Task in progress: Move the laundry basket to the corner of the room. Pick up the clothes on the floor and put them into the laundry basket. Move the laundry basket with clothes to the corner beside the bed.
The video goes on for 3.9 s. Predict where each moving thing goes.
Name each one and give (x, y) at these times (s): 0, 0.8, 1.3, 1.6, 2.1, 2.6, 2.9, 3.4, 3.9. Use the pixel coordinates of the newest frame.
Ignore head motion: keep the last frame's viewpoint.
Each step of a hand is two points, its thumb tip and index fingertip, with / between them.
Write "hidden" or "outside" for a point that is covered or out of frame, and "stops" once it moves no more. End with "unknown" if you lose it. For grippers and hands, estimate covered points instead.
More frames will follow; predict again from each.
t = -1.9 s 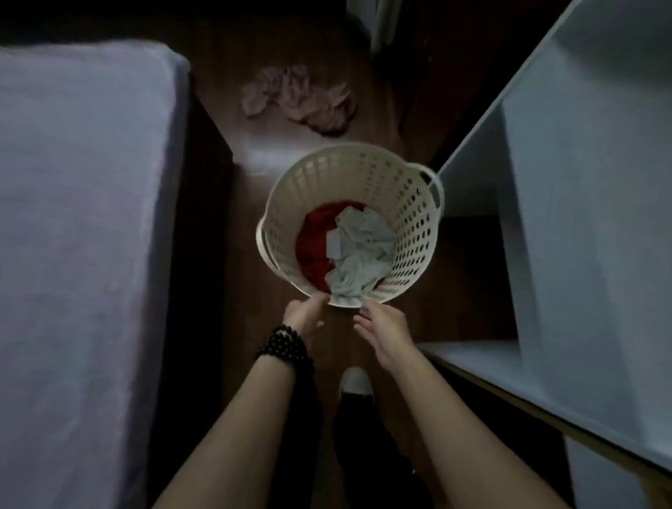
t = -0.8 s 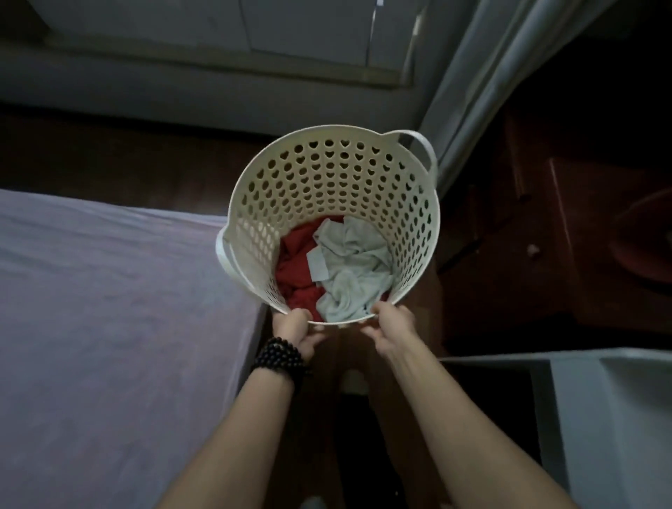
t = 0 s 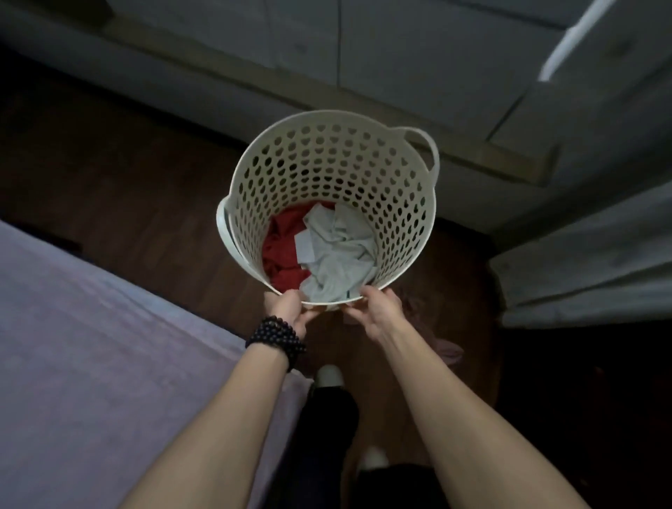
white perforated laundry basket: (332, 207) (227, 238) (227, 238) (227, 238) (227, 238) (227, 238) (276, 209) (186, 146) outside
pink garment: (425, 331) (425, 331) (405, 328) (412, 299) (318, 153) (287, 239) (289, 244) (224, 198) outside
left hand: (307, 301)/(301, 285) (367, 305)/(353, 295) (403, 318)/(399, 307) (401, 295)/(402, 291) (303, 159)/(299, 150) (303, 267)/(304, 286) (306, 277)/(292, 281) (240, 224)/(218, 229) (7, 77)/outside
right hand: (357, 293)/(363, 283) (381, 308)/(380, 307) (409, 328)/(414, 330) (413, 309)/(414, 303) (334, 164)/(336, 149) (322, 246)/(340, 246) (329, 260)/(334, 251) (255, 193)/(261, 177) (21, 41)/(45, 24)

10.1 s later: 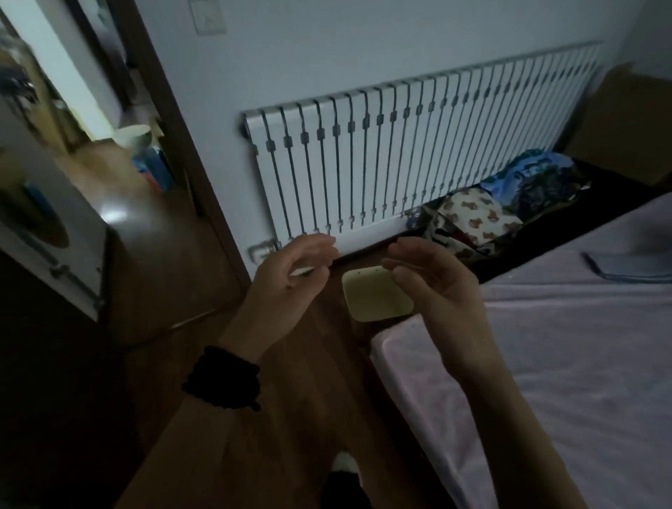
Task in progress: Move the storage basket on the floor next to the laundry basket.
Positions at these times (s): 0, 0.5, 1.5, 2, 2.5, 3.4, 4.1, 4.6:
cream square storage basket: (376, 294) (376, 294) (375, 285) (390, 266) (471, 186) hidden hidden hidden
left hand: (324, 267)/(335, 240) (348, 167)/(358, 158) (349, 287)/(343, 288) (361, 270)/(365, 262) (420, 194)/(425, 181) outside unknown
right hand: (397, 269)/(395, 243) (374, 170)/(379, 159) (352, 301)/(349, 308) (367, 286)/(368, 292) (424, 211)/(422, 210) outside unknown

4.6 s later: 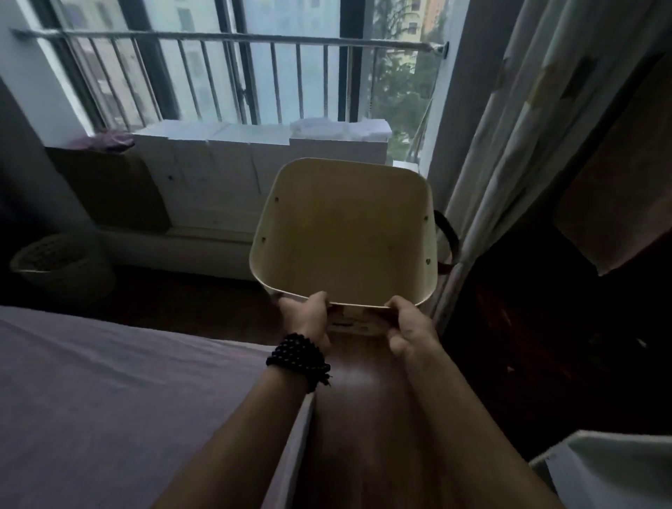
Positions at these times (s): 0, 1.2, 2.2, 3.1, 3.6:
cream square storage basket: (344, 234) (201, 146) (78, 189) (107, 243) (119, 265)
left hand: (327, 298)/(304, 292) (216, 175)/(206, 177) (103, 202)/(96, 202) unknown
right hand: (383, 311)/(382, 303) (236, 162)/(236, 163) (118, 192)/(118, 197) unknown

